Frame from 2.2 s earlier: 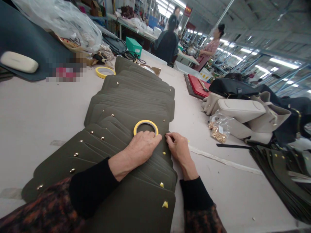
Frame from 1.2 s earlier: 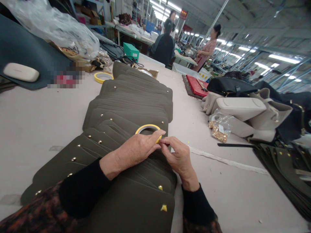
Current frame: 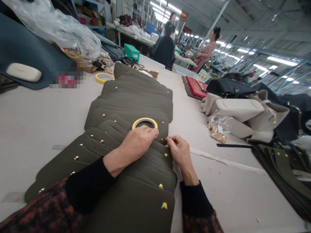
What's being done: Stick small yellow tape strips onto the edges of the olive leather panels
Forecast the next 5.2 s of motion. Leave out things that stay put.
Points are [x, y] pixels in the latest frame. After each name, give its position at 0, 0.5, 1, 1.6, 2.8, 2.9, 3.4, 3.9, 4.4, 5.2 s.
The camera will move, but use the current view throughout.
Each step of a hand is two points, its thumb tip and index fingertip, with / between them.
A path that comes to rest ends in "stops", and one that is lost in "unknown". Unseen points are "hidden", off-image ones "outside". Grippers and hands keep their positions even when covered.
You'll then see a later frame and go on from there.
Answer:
left hand: [155, 137]/[154, 138] [152, 139]/[153, 141] [152, 139]/[153, 140] [153, 135]/[157, 134] [156, 138]/[157, 140] [154, 137]/[154, 139] [150, 138]/[152, 140] [150, 138]/[151, 139] [151, 136]/[152, 137] [153, 136]/[157, 131]
right hand: [168, 138]/[167, 141] [163, 139]/[160, 141] [166, 142]/[163, 142] [161, 144]/[160, 148] [167, 132]/[168, 135] [167, 131]/[167, 133] [163, 129]/[161, 131] [167, 128]/[167, 126] [161, 135]/[159, 139] [160, 136]/[156, 137]

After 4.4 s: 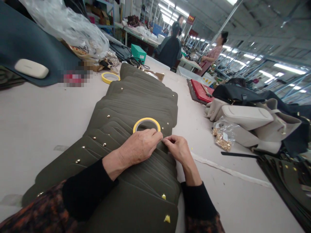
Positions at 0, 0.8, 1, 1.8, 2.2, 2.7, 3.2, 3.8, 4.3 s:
left hand: [156, 141]/[157, 142] [158, 141]/[162, 136] [156, 139]/[156, 141] [154, 138]/[153, 140] [151, 138]/[154, 140] [152, 137]/[154, 138] [151, 140]/[153, 142] [158, 142]/[166, 129] [157, 141]/[157, 142]
right hand: [165, 140]/[163, 143] [165, 142]/[161, 143] [164, 141]/[160, 140] [165, 133]/[164, 134] [162, 132]/[160, 132] [164, 134]/[161, 133] [166, 133]/[164, 134] [165, 143]/[161, 139] [165, 143]/[160, 143]

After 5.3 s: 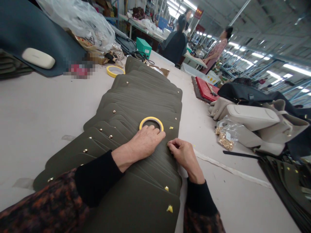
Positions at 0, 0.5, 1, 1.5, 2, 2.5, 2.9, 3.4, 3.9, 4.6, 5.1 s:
yellow tape roll: [152, 127] [153, 128] [153, 127] [158, 130] [154, 129] [155, 118] [158, 117] [158, 122] [157, 123] [157, 122] [161, 122]
left hand: [158, 139]/[159, 140] [163, 140]/[162, 141] [163, 138]/[162, 140] [165, 141]/[173, 127] [164, 138]/[165, 139] [166, 128]/[165, 129] [167, 128]/[166, 129] [164, 135]/[166, 137] [163, 134]/[164, 137] [164, 134]/[165, 137] [168, 133]/[176, 127]
right hand: [170, 144]/[168, 147] [172, 146]/[169, 147] [171, 149]/[171, 156] [173, 142]/[168, 139] [171, 141]/[168, 142] [185, 131]/[182, 132] [182, 131]/[178, 132] [176, 137]/[174, 139] [175, 137]/[172, 139] [175, 137]/[171, 137] [178, 135]/[173, 132]

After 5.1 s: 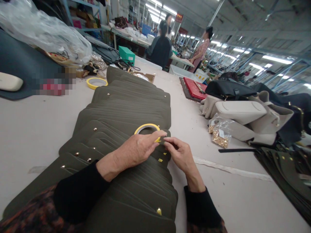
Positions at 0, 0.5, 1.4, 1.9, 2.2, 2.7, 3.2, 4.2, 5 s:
yellow tape roll: [147, 133] [148, 134] [145, 132] [144, 132] [143, 133] [141, 133] [148, 133] [143, 132] [141, 132]
left hand: [156, 144]/[163, 137] [156, 146]/[160, 141] [152, 145]/[154, 146] [152, 144]/[153, 145] [152, 145]/[153, 146] [151, 143]/[152, 144] [155, 142]/[161, 136] [153, 139]/[153, 142] [150, 142]/[152, 143]
right hand: [167, 144]/[163, 141] [165, 146]/[160, 148] [166, 137]/[166, 139] [165, 137]/[164, 138] [171, 135]/[170, 136] [165, 137]/[163, 139] [167, 143]/[165, 139] [160, 136]/[160, 139] [162, 138]/[163, 141]

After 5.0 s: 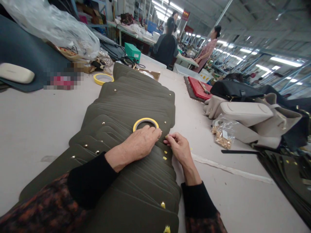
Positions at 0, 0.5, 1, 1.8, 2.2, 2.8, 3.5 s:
yellow tape roll: [146, 128] [145, 129] [144, 129] [144, 130] [148, 128] [149, 130] [146, 122]
left hand: [155, 138]/[157, 140] [152, 140]/[155, 142] [153, 142]/[154, 143] [153, 142]/[154, 143] [156, 139]/[157, 141] [157, 142]/[163, 132] [155, 130]/[155, 132]
right hand: [167, 135]/[167, 138] [170, 135]/[168, 136] [161, 146]/[160, 149] [160, 147]/[158, 148] [160, 146]/[159, 153] [163, 143]/[158, 143] [164, 126]/[163, 128]

